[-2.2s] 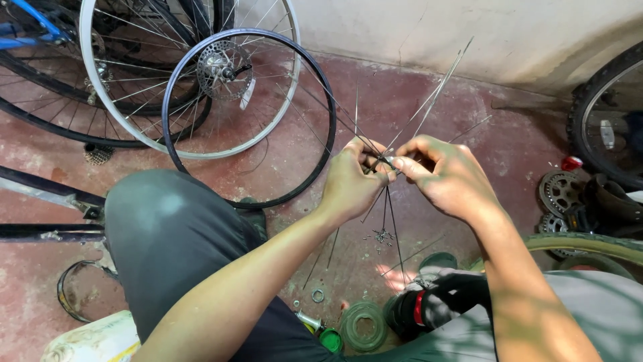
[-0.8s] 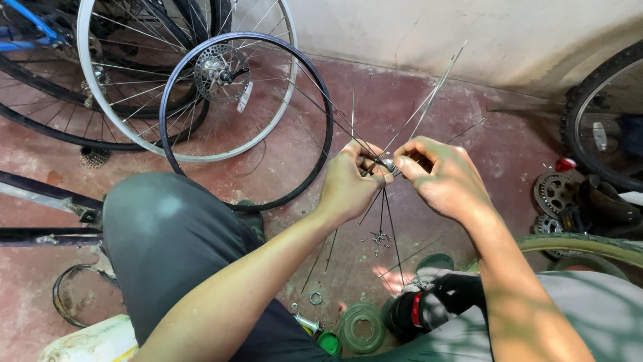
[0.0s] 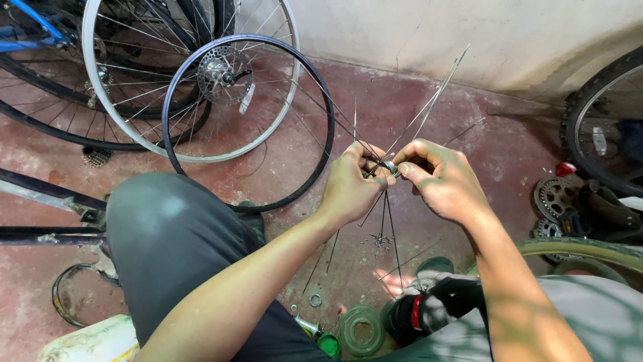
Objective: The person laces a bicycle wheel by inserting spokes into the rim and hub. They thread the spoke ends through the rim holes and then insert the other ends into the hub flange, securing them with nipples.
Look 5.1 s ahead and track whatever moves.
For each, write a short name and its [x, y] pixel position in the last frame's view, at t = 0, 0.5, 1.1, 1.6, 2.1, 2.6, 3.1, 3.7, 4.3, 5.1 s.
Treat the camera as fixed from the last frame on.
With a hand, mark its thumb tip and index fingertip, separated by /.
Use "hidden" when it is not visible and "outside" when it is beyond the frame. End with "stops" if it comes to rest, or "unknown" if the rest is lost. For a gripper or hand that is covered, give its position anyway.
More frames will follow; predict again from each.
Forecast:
bicycle hub with loose spokes: [386, 170] [387, 170] [383, 171] [383, 172] [391, 172] [383, 170] [380, 167] [382, 164] [390, 180] [402, 177]
left hand: [392, 181]/[385, 161] [390, 183]/[384, 161] [384, 178]/[378, 160] [380, 177]/[379, 160] [387, 176]/[385, 161] [381, 174]/[379, 161] [377, 170]/[375, 160] [384, 145]/[374, 152] [380, 139]/[380, 139] [307, 103]/[326, 120]
right hand: [406, 167]/[399, 166] [408, 169]/[405, 175] [420, 164]/[411, 164] [515, 123]/[496, 135] [405, 171]/[401, 159] [421, 181]/[414, 187] [393, 252]/[391, 253] [401, 140]/[386, 130] [383, 186]/[396, 157] [393, 178]/[406, 154]

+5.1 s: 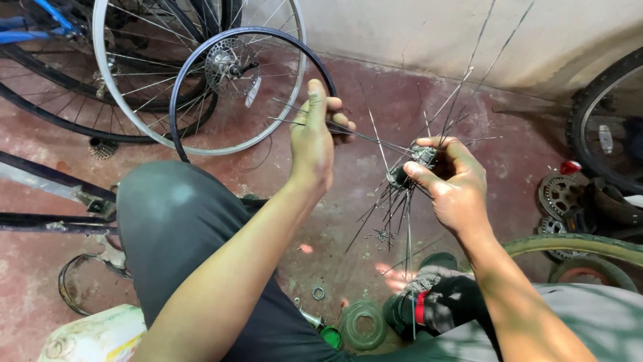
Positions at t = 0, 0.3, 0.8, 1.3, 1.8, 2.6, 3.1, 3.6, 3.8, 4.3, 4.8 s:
bicycle hub with loose spokes: [412, 165] [408, 164] [409, 159] [411, 163] [395, 177] [383, 181] [370, 188] [372, 195] [378, 205] [369, 202] [377, 207]
left hand: [318, 90]/[336, 108] [384, 132]/[377, 129] [384, 117]/[385, 107] [356, 122]/[344, 114] [367, 139]/[366, 139] [393, 138]/[373, 124] [343, 95]/[364, 132] [355, 99]/[372, 138] [368, 108]/[382, 149] [363, 106]/[376, 143] [375, 111]/[388, 151]
right hand: [403, 167]/[416, 143] [399, 169]/[413, 142] [404, 161]/[415, 139] [403, 166]/[414, 140] [383, 187]/[389, 159] [369, 196]/[394, 165] [371, 201]/[385, 162] [388, 163]/[383, 161] [391, 164]/[384, 158] [415, 158]/[415, 149] [392, 168]/[393, 161]

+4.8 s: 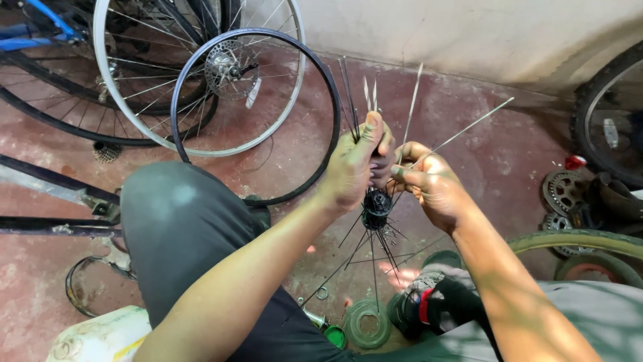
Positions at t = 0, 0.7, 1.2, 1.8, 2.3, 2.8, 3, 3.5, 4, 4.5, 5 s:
bicycle hub with loose spokes: [376, 207] [374, 201] [368, 203] [367, 202] [373, 204] [388, 189] [393, 178] [390, 175] [371, 184] [379, 195] [379, 191]
left hand: [371, 111]/[385, 150] [375, 126]/[386, 154] [384, 120]/[390, 153] [425, 176]/[405, 138] [409, 181]/[425, 145] [425, 173]/[413, 177] [412, 166]/[411, 172] [423, 159]/[421, 169] [402, 133]/[410, 142] [408, 137]/[419, 151] [402, 133]/[409, 150]
right hand: [391, 167]/[392, 160] [383, 165]/[389, 153] [385, 172]/[400, 183] [409, 195]/[403, 185] [407, 183]/[410, 178] [407, 160]/[406, 162] [409, 152]/[405, 155] [409, 157]/[413, 135] [408, 183]/[406, 145] [361, 206]/[376, 196] [362, 209]/[382, 186]

